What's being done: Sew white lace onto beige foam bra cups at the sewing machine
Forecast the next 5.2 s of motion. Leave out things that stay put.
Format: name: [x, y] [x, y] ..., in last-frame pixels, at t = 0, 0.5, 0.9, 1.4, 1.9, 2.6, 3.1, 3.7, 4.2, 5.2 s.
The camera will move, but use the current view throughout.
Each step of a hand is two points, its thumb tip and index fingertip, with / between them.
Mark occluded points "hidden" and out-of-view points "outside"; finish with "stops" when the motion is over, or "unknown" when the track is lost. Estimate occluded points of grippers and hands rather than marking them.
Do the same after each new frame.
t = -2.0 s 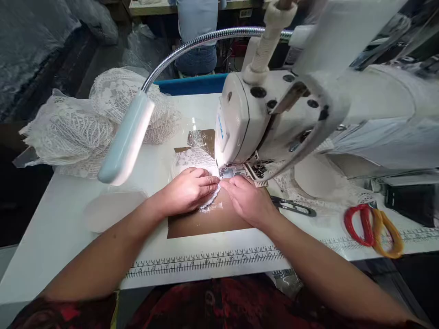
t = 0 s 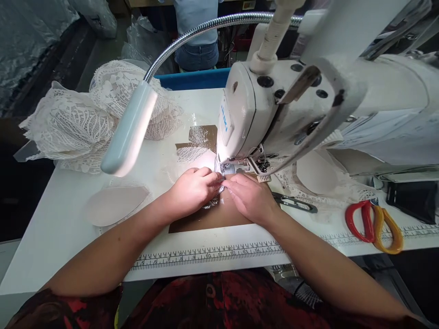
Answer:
beige foam bra cup with white lace: [199, 166] [198, 162] [199, 162] [199, 159] [199, 159] [194, 153] [186, 145] [174, 152] stops
beige foam bra cup with white lace: [117, 205] [117, 205] [117, 205] [117, 205] [117, 205] [117, 205] [117, 205] [116, 206] [201, 233] [217, 210]
left hand: [218, 190]/[216, 188] [221, 187]/[222, 182] [203, 196]/[221, 184] [216, 181]/[213, 185] [219, 194]/[221, 184] [216, 180]/[218, 171] [206, 167]/[207, 157] [118, 188]/[106, 190] [199, 224]/[206, 198] [223, 198]/[226, 190]
right hand: [234, 188]/[222, 184] [233, 185]/[222, 177] [233, 181]/[225, 173] [222, 183]/[223, 176] [228, 186]/[223, 186] [233, 185]/[221, 176] [231, 184]/[220, 180] [232, 186]/[222, 180] [234, 189]/[226, 188] [230, 190]/[223, 185]

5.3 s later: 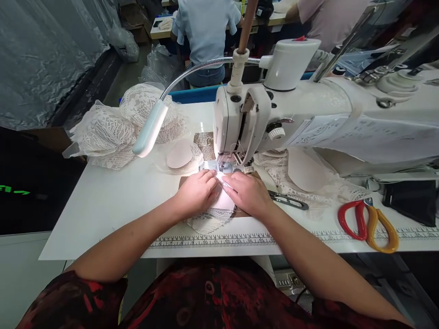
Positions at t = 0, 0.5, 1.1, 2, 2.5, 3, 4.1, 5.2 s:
beige foam bra cup with white lace: [215, 203] [211, 200] [205, 192] [202, 192] [201, 190] [200, 185] [201, 182] [201, 173]
left hand: [218, 190]/[219, 184] [215, 189]/[220, 173] [211, 185]/[219, 175] [214, 190]/[215, 182] [213, 186]/[215, 179] [213, 185]/[222, 179] [213, 182]/[222, 176] [212, 181]/[218, 172]

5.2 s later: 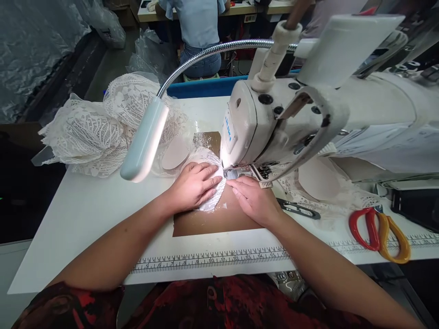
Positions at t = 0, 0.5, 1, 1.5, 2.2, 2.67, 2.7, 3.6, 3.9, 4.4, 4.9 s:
beige foam bra cup with white lace: [203, 179] [201, 176] [202, 176] [202, 174] [202, 173] [202, 170] [202, 170] [197, 167] [203, 191] stops
left hand: [216, 190]/[222, 178] [218, 198]/[226, 187] [219, 193]/[227, 183] [221, 193]/[226, 180] [220, 192]/[227, 184] [219, 189]/[226, 184] [219, 189]/[226, 184] [219, 191]/[218, 171] [216, 200]/[213, 189] [223, 204]/[228, 190] [221, 210]/[227, 192]
right hand: [236, 189]/[224, 182] [234, 192]/[224, 186] [235, 190]/[226, 183] [239, 195]/[228, 191] [236, 203]/[226, 201] [238, 193]/[227, 189] [238, 193]/[227, 188] [239, 191]/[228, 181] [241, 190]/[232, 182] [236, 191]/[226, 187] [246, 190]/[236, 190]

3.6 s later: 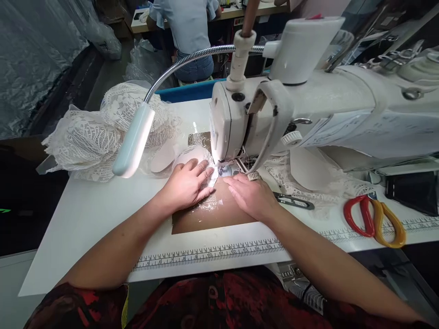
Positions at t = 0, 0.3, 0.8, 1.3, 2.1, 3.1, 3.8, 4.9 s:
beige foam bra cup with white lace: [192, 166] [198, 189] [196, 188] [197, 189] [196, 187] [194, 181] [189, 171] [198, 198]
black thread snips: [294, 201] [294, 201] [294, 201] [294, 201] [294, 201] [294, 201] [294, 201] [269, 194]
left hand: [214, 188]/[213, 169] [211, 197]/[209, 187] [218, 200]/[223, 187] [216, 206]/[222, 189] [216, 193]/[218, 196] [216, 197]/[221, 182] [208, 182]/[216, 173] [204, 211]/[210, 214]
right hand: [233, 187]/[223, 179] [236, 186]/[227, 179] [230, 187]/[222, 184] [240, 185]/[232, 187] [225, 196]/[228, 203] [229, 197]/[223, 196] [230, 188]/[220, 180] [282, 200]/[267, 191]

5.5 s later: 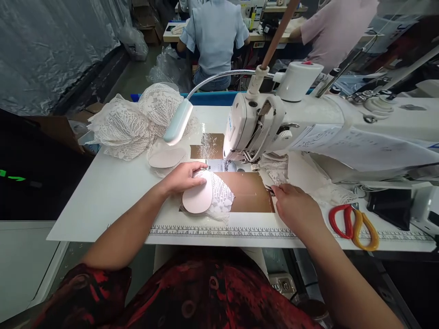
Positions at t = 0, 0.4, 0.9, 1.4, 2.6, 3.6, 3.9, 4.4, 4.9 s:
beige foam bra cup with white lace: [167, 156] [167, 156] [167, 156] [167, 156] [167, 156] [167, 156] [167, 156] [167, 156] [181, 171]
beige foam bra cup with white lace: [204, 196] [200, 199] [196, 199] [198, 205] [194, 217] [207, 219] [204, 216] [204, 220] [201, 220]
black thread snips: [272, 191] [249, 189] [228, 186] [220, 187] [216, 190] [223, 193] [223, 190] [215, 194] [206, 215]
left hand: [207, 181]/[209, 167] [212, 184]/[211, 185] [214, 185]/[214, 191] [216, 192]/[207, 200] [210, 202]/[214, 201] [214, 193]/[214, 196] [211, 193]/[214, 193] [215, 198]/[214, 203] [192, 167]/[191, 156]
right hand: [282, 197]/[275, 188] [252, 193]/[245, 185] [224, 190]/[217, 181] [218, 190]/[215, 190] [211, 196]/[209, 187] [217, 197]/[216, 194] [223, 194]/[218, 189] [215, 195]/[211, 196] [214, 213]/[205, 214]

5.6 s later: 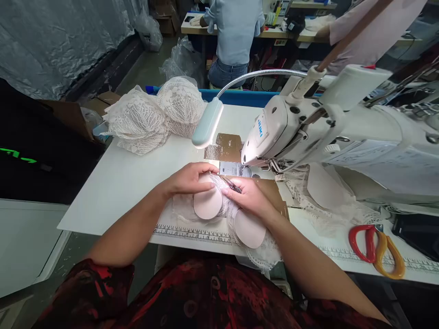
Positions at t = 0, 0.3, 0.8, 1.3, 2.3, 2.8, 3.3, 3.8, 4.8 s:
beige foam bra cup with white lace: [206, 201] [208, 207] [208, 208] [210, 210] [210, 210] [210, 206] [210, 210] [207, 216] [228, 187]
black thread snips: [232, 185] [238, 183] [233, 189] [230, 188] [235, 187] [232, 188] [227, 188] [224, 192] [251, 190]
left hand: [216, 187]/[221, 175] [229, 192]/[221, 190] [225, 191]/[225, 192] [227, 193]/[224, 196] [223, 193]/[221, 191] [226, 189]/[226, 190] [227, 194]/[221, 198] [227, 201]/[212, 202] [223, 167]/[225, 164]
right hand: [222, 188]/[227, 195] [229, 185]/[225, 189] [231, 191]/[225, 187] [228, 188]/[227, 189] [227, 189]/[223, 189] [231, 191]/[225, 185] [228, 190]/[225, 190] [224, 193]/[224, 195] [250, 190]/[240, 186]

